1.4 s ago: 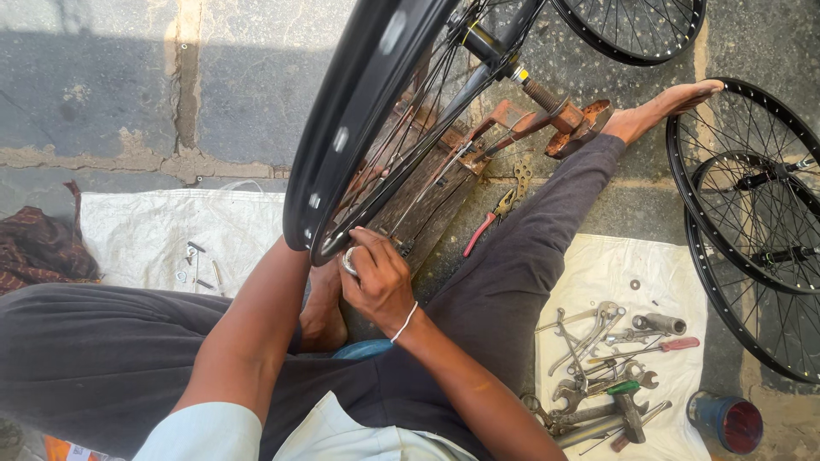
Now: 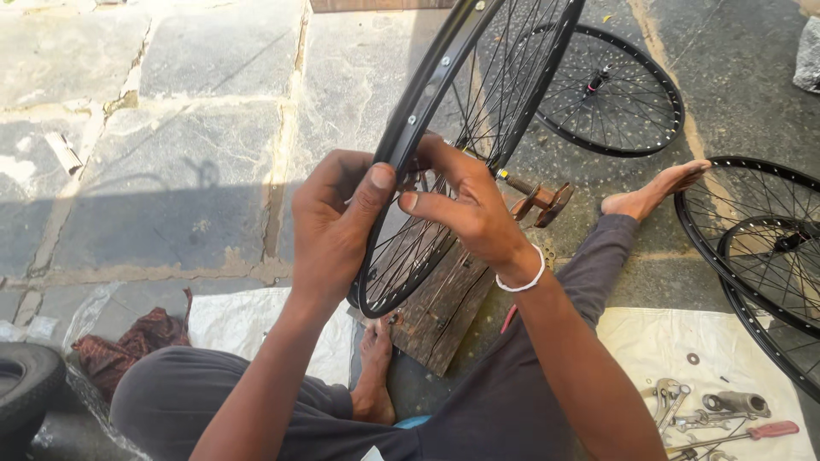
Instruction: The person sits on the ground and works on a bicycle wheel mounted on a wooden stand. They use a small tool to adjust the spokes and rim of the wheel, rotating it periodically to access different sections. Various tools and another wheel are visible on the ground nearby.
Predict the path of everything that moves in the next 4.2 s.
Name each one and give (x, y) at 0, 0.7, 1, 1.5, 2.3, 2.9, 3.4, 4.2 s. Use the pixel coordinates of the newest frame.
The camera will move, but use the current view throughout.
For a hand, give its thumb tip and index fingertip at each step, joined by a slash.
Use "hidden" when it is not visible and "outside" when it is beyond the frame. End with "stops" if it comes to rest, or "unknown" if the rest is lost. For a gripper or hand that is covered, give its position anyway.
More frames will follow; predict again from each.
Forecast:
black spoked bicycle wheel with yellow-marked axle: (466, 156) (494, 155) (496, 155) (468, 162) (471, 157) (470, 154) (469, 157) (468, 171)
small round metal spoke wrench: hidden (421, 178) (417, 189) (504, 159) hidden hidden hidden hidden
left hand: (384, 172)/(390, 171) (396, 182)/(400, 176) (388, 175)/(399, 186) (397, 152)/(396, 126) (345, 309)/(349, 310) (363, 314)/(367, 309) (385, 309)/(372, 290) (387, 194)/(366, 158)
right hand: (405, 199)/(393, 164) (409, 191)/(420, 162) (408, 193)/(424, 169) (499, 178)/(501, 178) (430, 270)/(445, 295) (428, 268)/(437, 290) stops

